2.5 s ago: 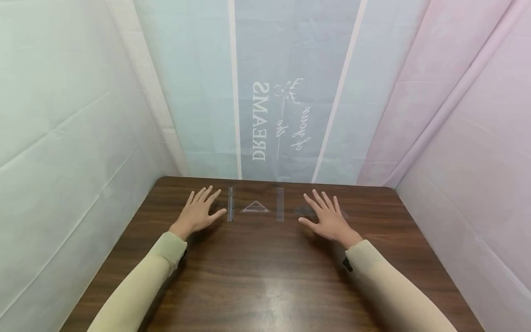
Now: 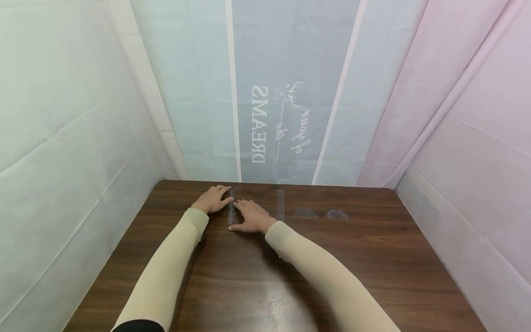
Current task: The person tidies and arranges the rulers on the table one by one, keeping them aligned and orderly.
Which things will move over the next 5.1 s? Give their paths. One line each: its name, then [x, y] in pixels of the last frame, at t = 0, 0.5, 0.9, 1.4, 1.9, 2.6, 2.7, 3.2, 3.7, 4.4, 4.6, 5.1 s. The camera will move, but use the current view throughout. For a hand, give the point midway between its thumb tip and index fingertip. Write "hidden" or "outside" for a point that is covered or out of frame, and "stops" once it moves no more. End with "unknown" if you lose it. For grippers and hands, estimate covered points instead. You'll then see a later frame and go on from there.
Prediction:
clear bluish ruler with dark dots: [231, 207] [231, 207] [231, 207] [231, 206] [231, 207] [230, 207] [229, 207] [230, 209] [232, 213] [234, 219] [235, 221] [235, 230]
left hand: [234, 194] [234, 195] [234, 196] [233, 196] [233, 195] [228, 193] [227, 193] [229, 195] [231, 199] [234, 207] [234, 209] [235, 216]
right hand: [234, 216] [235, 216] [235, 216] [235, 217] [235, 218] [235, 219] [234, 220] [235, 222] [237, 226] [239, 234] [240, 236] [240, 245]

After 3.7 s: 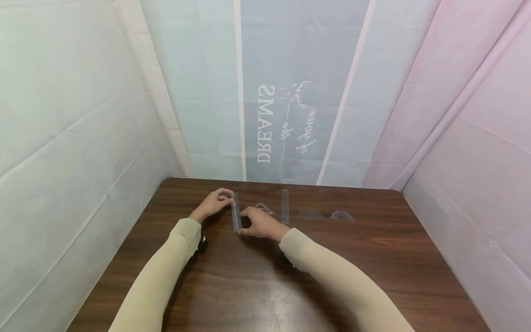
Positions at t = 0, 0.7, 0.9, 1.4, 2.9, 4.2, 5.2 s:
clear bluish ruler with dark dots: [236, 211] [239, 218] [240, 220] [239, 229] [232, 250] [228, 259] [224, 258]
left hand: [236, 197] [238, 206] [239, 208] [239, 215] [233, 235] [230, 244] [226, 243]
right hand: [242, 224] [243, 233] [244, 235] [245, 244] [237, 271] [234, 283] [229, 282]

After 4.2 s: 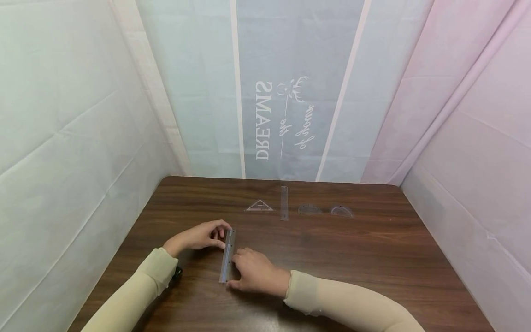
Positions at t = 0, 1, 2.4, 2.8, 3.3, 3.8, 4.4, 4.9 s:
left hand: [230, 240] [225, 239] [226, 240] [226, 240] [228, 236] [238, 226] [262, 211] [273, 205]
right hand: [234, 279] [229, 278] [230, 278] [230, 279] [231, 278] [239, 263] [264, 243] [280, 233]

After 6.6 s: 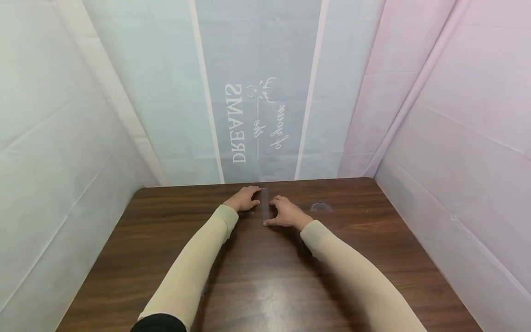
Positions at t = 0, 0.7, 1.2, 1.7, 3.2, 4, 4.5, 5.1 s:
left hand: [263, 196] [267, 192] [267, 193] [266, 193] [265, 193] [259, 187] [256, 187] [255, 193]
right hand: [270, 215] [269, 215] [268, 215] [269, 214] [268, 216] [267, 216] [265, 218] [264, 226]

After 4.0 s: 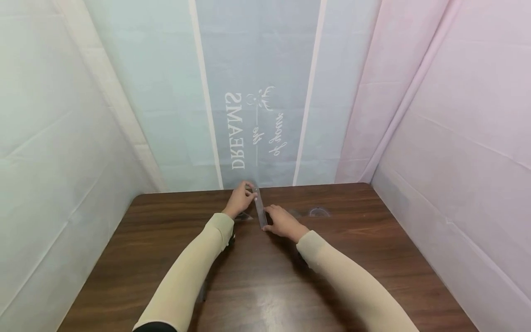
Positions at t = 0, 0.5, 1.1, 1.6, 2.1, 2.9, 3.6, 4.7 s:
clear straight ruler: [260, 208] [257, 210] [256, 216] [257, 221] [255, 226] [244, 240] [233, 253] [221, 265]
left hand: [258, 192] [255, 193] [255, 198] [255, 207] [252, 212] [241, 224] [233, 237] [222, 249]
right hand: [266, 221] [265, 223] [264, 231] [265, 237] [263, 244] [253, 258] [241, 273] [229, 285]

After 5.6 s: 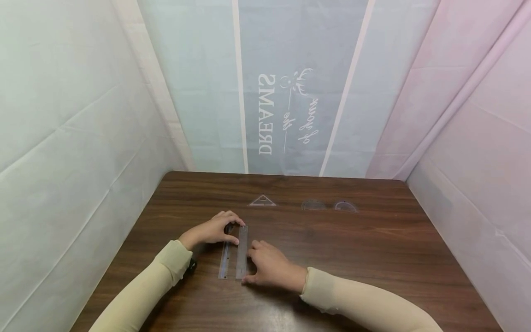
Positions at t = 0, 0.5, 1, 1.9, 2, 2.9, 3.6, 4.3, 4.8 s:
left hand: [245, 237] [245, 238] [245, 237] [244, 237] [244, 237] [244, 237] [251, 229] [276, 220] [289, 211]
right hand: [248, 274] [248, 276] [249, 277] [249, 277] [249, 277] [249, 277] [255, 267] [287, 243] [308, 222]

